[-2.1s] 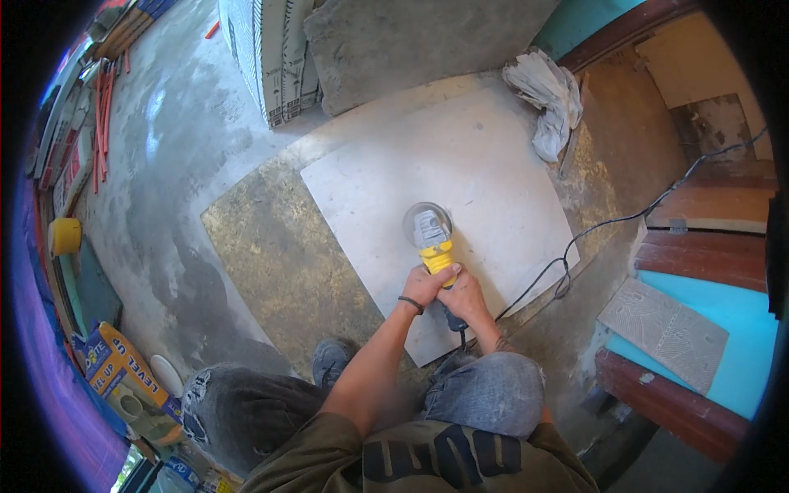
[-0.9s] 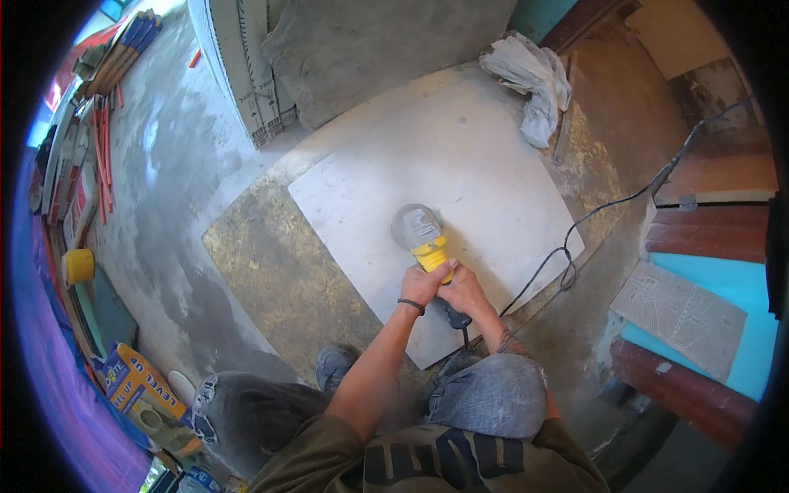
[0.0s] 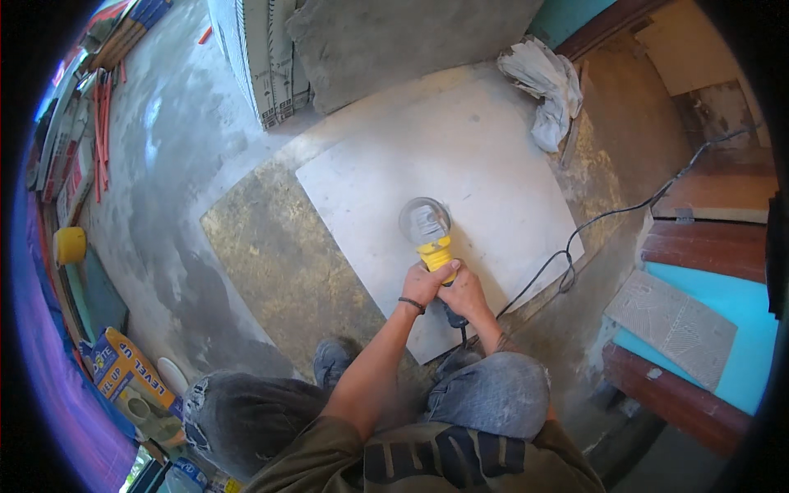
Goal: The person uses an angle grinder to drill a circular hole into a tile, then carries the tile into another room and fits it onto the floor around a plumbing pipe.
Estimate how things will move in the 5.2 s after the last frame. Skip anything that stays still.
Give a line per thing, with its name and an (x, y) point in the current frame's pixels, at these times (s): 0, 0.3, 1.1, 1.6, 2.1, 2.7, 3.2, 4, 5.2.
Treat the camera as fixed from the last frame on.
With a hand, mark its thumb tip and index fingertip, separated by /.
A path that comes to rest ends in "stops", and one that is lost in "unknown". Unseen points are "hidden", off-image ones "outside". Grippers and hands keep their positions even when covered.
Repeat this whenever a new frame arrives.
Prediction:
yellow angle grinder: (434, 253) (435, 253) (441, 253) (444, 254) (482, 263) (437, 250) stops
left hand: (454, 263)/(448, 265) (453, 262)/(449, 265) (457, 264)/(449, 266) (470, 268)/(462, 268) (502, 278)/(497, 271) (460, 263)/(457, 260) stops
right hand: (434, 283)/(448, 267) (434, 283)/(449, 265) (433, 283)/(450, 267) (446, 289)/(459, 273) (479, 291)/(486, 276) (439, 280)/(450, 265) stops

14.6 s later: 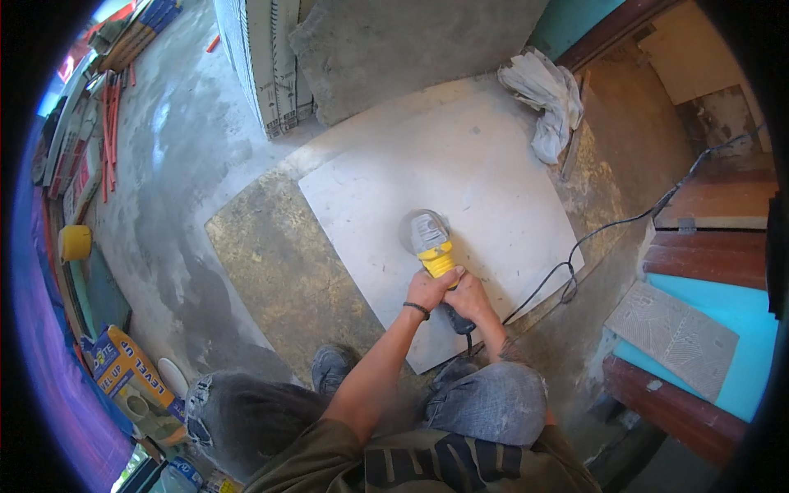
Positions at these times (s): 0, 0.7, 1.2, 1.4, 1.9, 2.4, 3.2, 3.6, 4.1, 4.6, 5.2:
yellow angle grinder: (436, 259) (493, 282) (441, 260) (439, 262) (434, 258) stops
left hand: (456, 269)/(450, 271) (510, 305)/(503, 290) (464, 277)/(457, 273) (457, 275)/(450, 272) (455, 270)/(449, 269) stops
right hand: (434, 289)/(447, 274) (479, 314)/(500, 292) (440, 292)/(451, 274) (435, 291)/(446, 275) stops

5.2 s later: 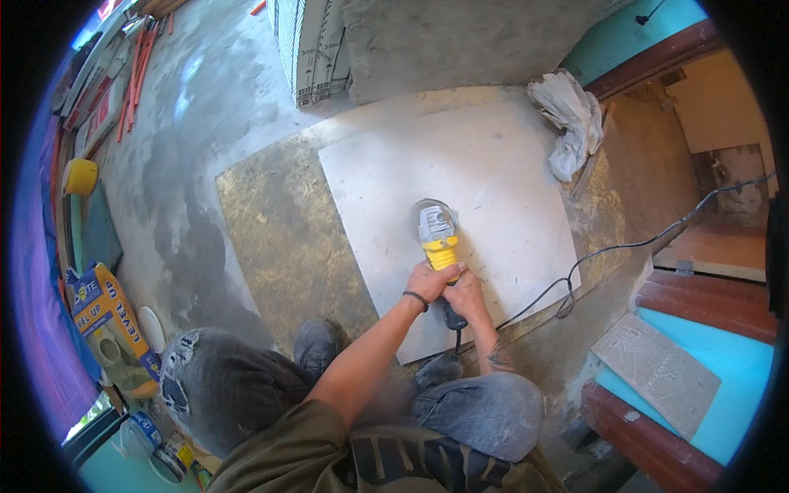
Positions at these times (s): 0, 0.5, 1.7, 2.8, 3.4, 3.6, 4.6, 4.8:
yellow angle grinder: (440, 251) (439, 250) (481, 279) (445, 249) (443, 251) (476, 277) (492, 266) (491, 287)
left hand: (461, 266)/(453, 266) (463, 260)/(458, 266) (500, 300)/(496, 292) (464, 263)/(460, 264) (473, 267)/(467, 271) (483, 287)/(486, 288) (519, 312)/(521, 297) (508, 323)/(516, 302)
right hand: (436, 281)/(449, 268) (440, 281)/(457, 267) (468, 309)/(488, 292) (445, 282)/(457, 267) (453, 291)/(465, 275) (468, 307)/(486, 289) (497, 316)/(528, 296) (497, 348)/(497, 328)

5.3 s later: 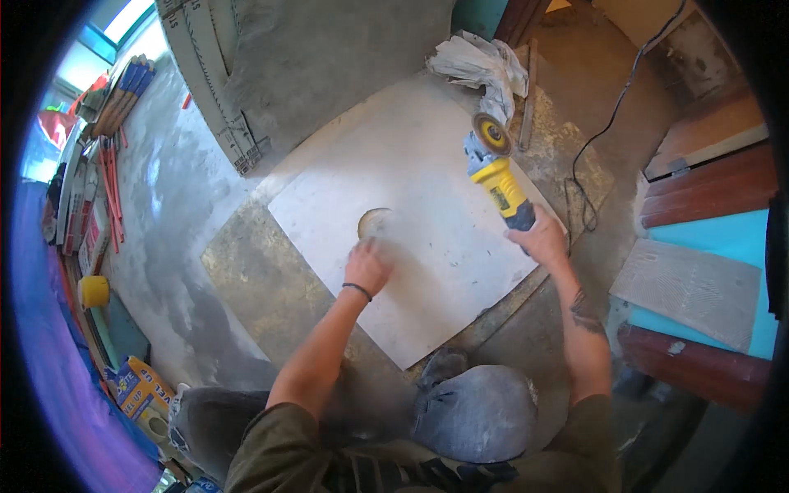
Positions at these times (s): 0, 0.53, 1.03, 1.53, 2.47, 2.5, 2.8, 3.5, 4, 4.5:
yellow angle grinder: (497, 179) (508, 168) (542, 162) (484, 145) (551, 166) (555, 168) (556, 170) (561, 171) (562, 178) (562, 178)
large white square tile: (409, 210) (416, 215) (421, 213) (416, 206) (422, 212) (425, 213) (423, 214) (424, 216) (431, 220) (415, 217)
left hand: (387, 257)/(376, 241) (361, 302)/(339, 309) (338, 293)/(323, 300) (352, 277)/(331, 278) (332, 292)/(314, 292) (330, 293)/(312, 293) (321, 297)/(303, 299) (336, 298)/(321, 301) (367, 304)/(347, 301) (287, 198)/(269, 193)
right hand: (512, 238)/(528, 219) (520, 219)/(533, 197) (556, 211)/(568, 191) (502, 198)/(515, 174) (564, 215)/(577, 195) (567, 215)/(580, 196) (567, 218)/(580, 198) (566, 215)/(583, 195) (539, 261)/(548, 260) (473, 317)/(487, 311)

